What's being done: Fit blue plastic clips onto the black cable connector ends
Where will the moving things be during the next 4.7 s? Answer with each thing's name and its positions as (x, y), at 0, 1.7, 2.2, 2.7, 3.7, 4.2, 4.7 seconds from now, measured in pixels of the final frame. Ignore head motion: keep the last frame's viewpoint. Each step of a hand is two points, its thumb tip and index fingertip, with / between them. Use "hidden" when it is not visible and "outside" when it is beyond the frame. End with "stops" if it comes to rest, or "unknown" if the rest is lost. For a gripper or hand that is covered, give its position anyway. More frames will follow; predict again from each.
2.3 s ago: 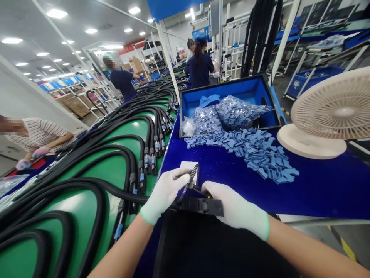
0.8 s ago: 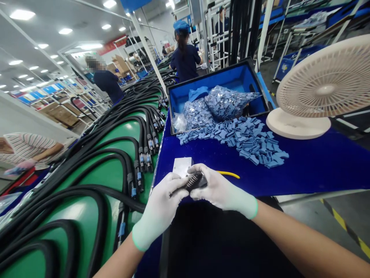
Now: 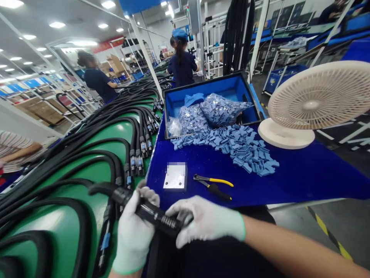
yellow and black pliers: (213, 185) (213, 185) (213, 185) (213, 185) (213, 185) (213, 185) (205, 170)
black hose with connector end: (119, 195) (117, 136) (67, 243) (86, 225) hidden hidden hidden
black hose with connector end: hidden hidden hidden hidden outside (177, 220) (164, 199)
blue plastic clip: hidden (148, 177) (73, 271) outside hidden hidden hidden
left hand: (142, 192)/(158, 190) (150, 158)/(151, 160) (76, 276)/(78, 263) unknown
right hand: (176, 217)/(175, 199) (160, 181)/(167, 177) (168, 176)/(164, 175) (159, 190)/(156, 190) (106, 253)/(101, 233) (191, 239)/(194, 224) (215, 183)/(216, 184)

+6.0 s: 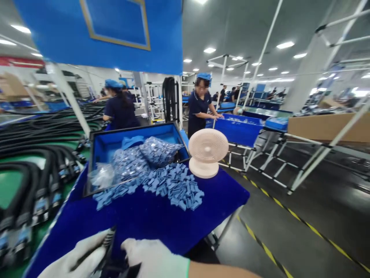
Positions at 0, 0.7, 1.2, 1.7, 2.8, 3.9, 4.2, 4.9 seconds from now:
yellow and black pliers: hidden (124, 250) (146, 244) stops
black hose with connector end: (101, 259) outside outside outside outside outside outside (8, 203)
right hand: outside/(125, 264) (137, 269)/(138, 254) outside/(116, 265) outside/(115, 265) outside/(109, 268) outside (177, 195)/(179, 193) (114, 243)/(111, 239)

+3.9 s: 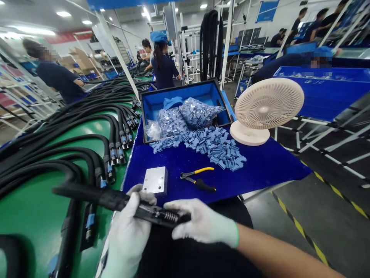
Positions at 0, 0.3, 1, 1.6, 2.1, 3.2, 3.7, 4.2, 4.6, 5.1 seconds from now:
yellow and black pliers: (198, 178) (198, 178) (198, 178) (198, 178) (198, 178) (198, 178) (198, 178) (191, 178) (176, 193) (169, 199)
black hose with connector end: (107, 199) (80, 157) (103, 133) (104, 131) outside outside hidden hidden hidden hidden
black hose with connector end: hidden hidden hidden hidden hidden outside (61, 255) (151, 206) (86, 234) (88, 227)
blue plastic clip: hidden hidden (166, 171) (135, 178) hidden hidden hidden hidden hidden hidden
left hand: (140, 194)/(142, 186) (129, 168)/(127, 166) (139, 160)/(138, 156) (139, 161)/(139, 158) outside outside unknown
right hand: (176, 221)/(173, 200) (216, 152)/(219, 151) (170, 173)/(167, 170) (135, 186)/(149, 182) (143, 185)/(143, 185) outside/(78, 270) (162, 242)/(161, 231) (203, 186)/(205, 184) (192, 202)/(174, 195) (183, 209)/(164, 205)

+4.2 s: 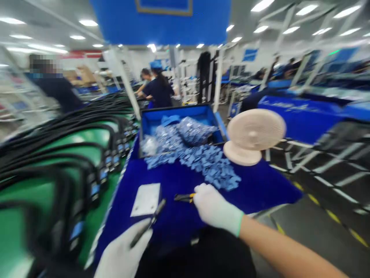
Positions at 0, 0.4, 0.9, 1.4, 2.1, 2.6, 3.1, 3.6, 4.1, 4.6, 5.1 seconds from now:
yellow and black pliers: (186, 198) (174, 214) (165, 223) (167, 215) (179, 204) (187, 201) stops
black hose with connector end: (142, 232) (63, 268) (69, 259) (69, 250) (86, 229) (96, 233) outside (99, 224) (82, 152) (94, 150) (103, 149)
blue plastic clip: hidden hidden hidden hidden hidden hidden hidden hidden hidden (165, 186) (129, 198)
left hand: (149, 231)/(150, 223) (144, 217)/(145, 209) (147, 220)/(149, 211) (153, 201)/(159, 191) (152, 193)/(155, 187) (166, 228)/(175, 218) (171, 236)/(173, 200) (135, 218)/(141, 213) (127, 178)/(126, 175) unknown
right hand: (198, 207)/(200, 205) (186, 226)/(168, 218) (177, 235)/(157, 230) (171, 226)/(168, 216) (192, 209)/(184, 201) (172, 241)/(171, 222) (178, 252)/(169, 220) (164, 255)/(162, 224) (198, 170)/(198, 168) (167, 188)/(163, 186) (128, 207)/(139, 204)

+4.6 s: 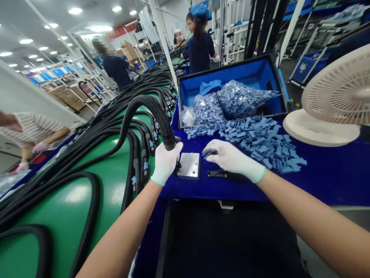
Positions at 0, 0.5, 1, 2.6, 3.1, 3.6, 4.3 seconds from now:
yellow and black pliers: (224, 175) (224, 175) (224, 175) (224, 175) (221, 163) (210, 178) (210, 180)
black hose with connector end: hidden hidden hidden (196, 208) (171, 197) (144, 186) (147, 183)
blue plastic clip: (206, 154) (175, 158) hidden hidden hidden hidden hidden
right hand: (209, 155)/(204, 153) (175, 165)/(183, 164) (179, 163)/(180, 164) (210, 235)/(207, 221) (233, 173)/(235, 169) (220, 195)/(213, 192) (218, 191)/(212, 190)

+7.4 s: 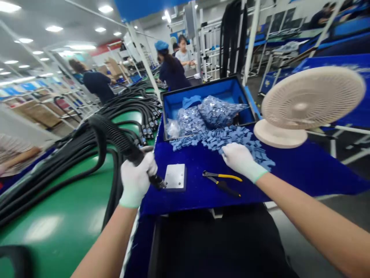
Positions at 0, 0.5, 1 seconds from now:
black hose with connector end: (119, 137) (128, 139) (136, 140)
right hand: (226, 153)/(225, 154) (203, 158)/(198, 155) (175, 171)/(178, 177)

